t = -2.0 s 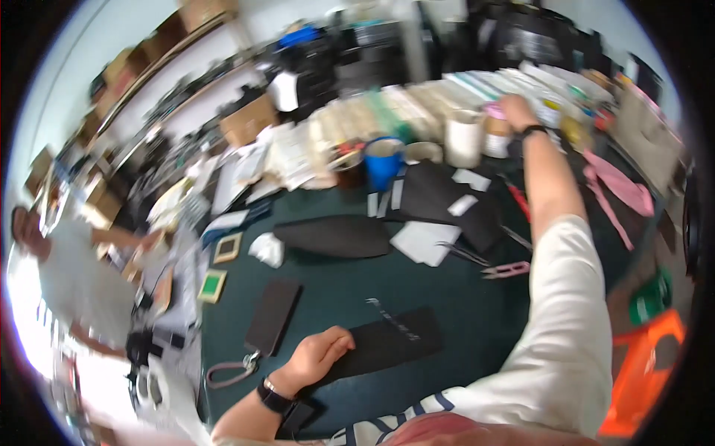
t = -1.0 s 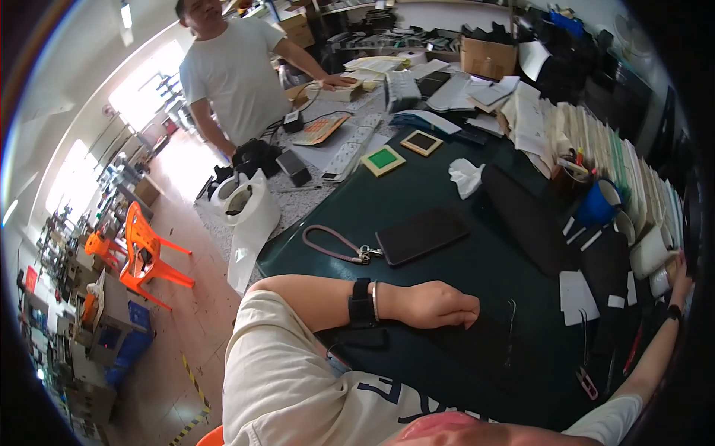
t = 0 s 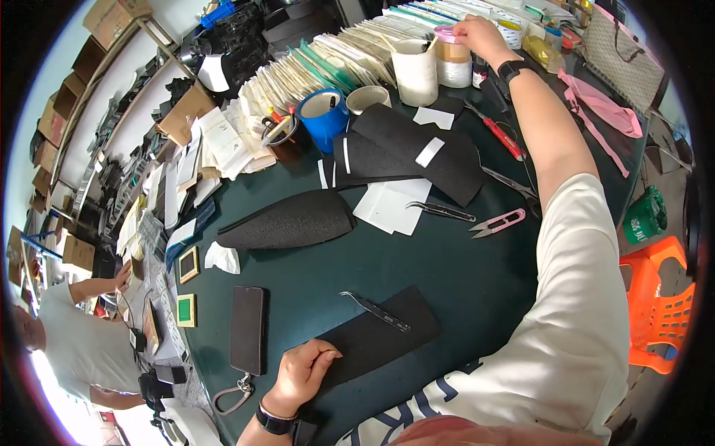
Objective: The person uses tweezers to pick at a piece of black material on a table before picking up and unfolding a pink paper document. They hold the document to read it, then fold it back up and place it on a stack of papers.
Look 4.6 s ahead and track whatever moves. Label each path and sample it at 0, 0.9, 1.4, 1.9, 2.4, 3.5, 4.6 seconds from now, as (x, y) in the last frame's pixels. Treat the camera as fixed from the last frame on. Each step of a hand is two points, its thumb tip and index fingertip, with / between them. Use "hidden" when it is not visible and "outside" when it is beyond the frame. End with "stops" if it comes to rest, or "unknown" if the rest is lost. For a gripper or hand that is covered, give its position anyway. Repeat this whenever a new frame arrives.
pink paper delivery slip: (450, 36) (339, 253) (320, 281) (332, 238) (363, 331) (345, 318) (349, 314)
left hand: (331, 351)/(334, 353) (298, 326)/(309, 345) (259, 299)/(273, 307) (271, 308)/(289, 323) (258, 343)/(316, 323) (278, 337)/(296, 318) (266, 332)/(276, 314)
right hand: (454, 38)/(455, 33) (420, 249)/(393, 241) (375, 273)/(354, 253) (390, 243)/(374, 221) (371, 279)/(368, 270) (368, 297)/(360, 275) (389, 279)/(382, 263)

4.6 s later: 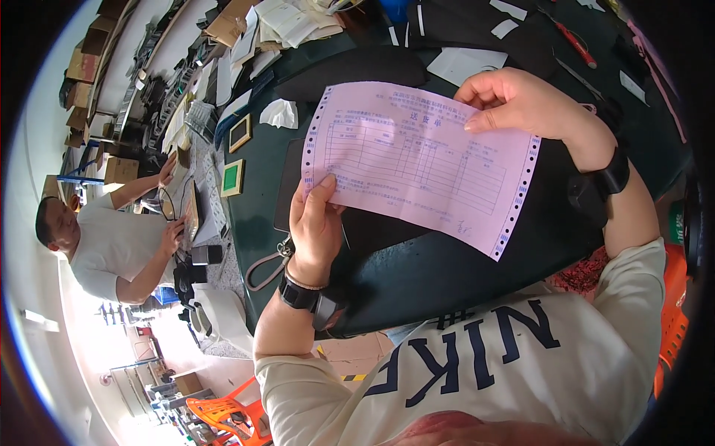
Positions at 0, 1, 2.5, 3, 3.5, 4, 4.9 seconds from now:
pink paper delivery slip: (419, 162) (428, 207) (368, 142) stops
pink paper delivery slip: hidden hidden outside hidden (448, 114) (383, 157) (352, 162)
left hand: (322, 179)/(335, 160) (387, 206)/(387, 203) (331, 176)/(342, 193) (329, 172)/(343, 186) (380, 188)/(391, 170) (385, 190)/(384, 172) (329, 180)/(341, 168)
right hand: (465, 129)/(457, 117) (435, 154)/(427, 144) outside unknown

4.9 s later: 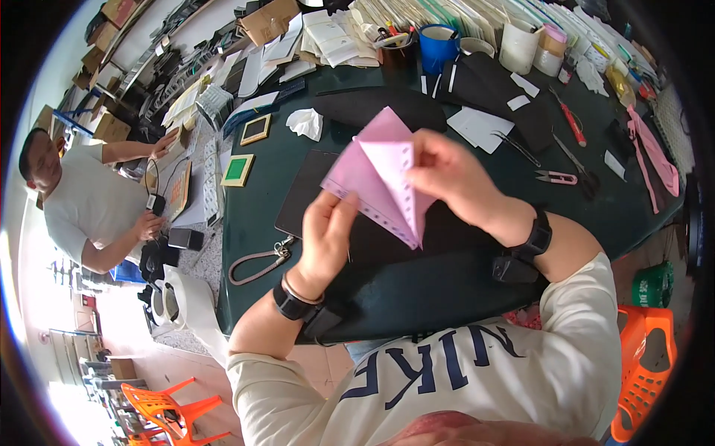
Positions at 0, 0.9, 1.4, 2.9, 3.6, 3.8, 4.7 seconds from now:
pink paper delivery slip: (378, 182) (465, 159) (394, 202) (385, 144) (387, 140) (386, 138) (381, 136)
left hand: (351, 193)/(361, 186) (291, 168)/(333, 171) (336, 200)/(356, 190) (295, 184)/(312, 188) (298, 185)/(314, 202) (297, 184)/(311, 206) (290, 184)/(304, 209)
right hand: (400, 181)/(401, 177) (449, 108)/(447, 108) (417, 117)/(396, 125) (460, 128)/(453, 116) (465, 123)/(457, 110) (464, 121)/(457, 108) (459, 120)/(451, 106)

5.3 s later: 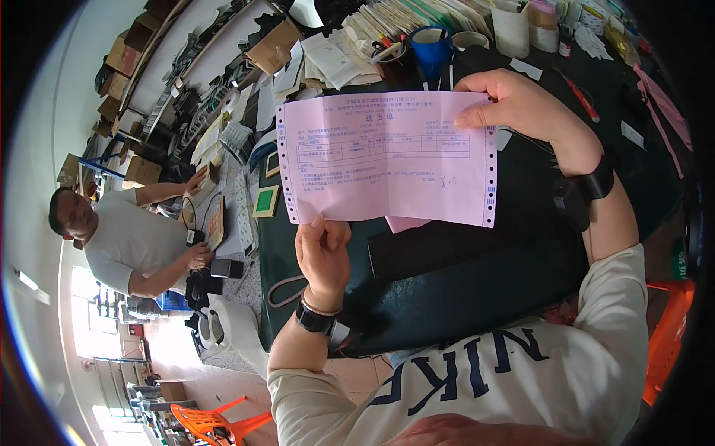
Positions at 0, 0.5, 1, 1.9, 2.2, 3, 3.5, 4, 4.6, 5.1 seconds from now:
pink paper delivery slip: (406, 224) (406, 224) (406, 224) (406, 224) (406, 224) (399, 188) (386, 220) (508, 50) outside outside
pink paper delivery slip: (387, 157) (388, 161) (427, 189) (406, 207) (417, 174) (410, 177) (397, 206) (516, 45) outside outside
left hand: (309, 214)/(327, 237) (310, 218)/(332, 234) (349, 212)/(373, 204) (388, 213)/(399, 211) (357, 192)/(377, 194) (363, 199)/(382, 193) (403, 215)/(398, 200) (392, 208)/(402, 199) (381, 208)/(387, 215) (371, 215)/(374, 228)
right hand: (455, 126)/(449, 113) (449, 131)/(442, 119) (438, 147)/(430, 142) (416, 205)/(417, 193) (428, 170)/(440, 155) (419, 180)/(419, 171) (415, 213)/(412, 201) (524, 37)/(519, 32) outside outside

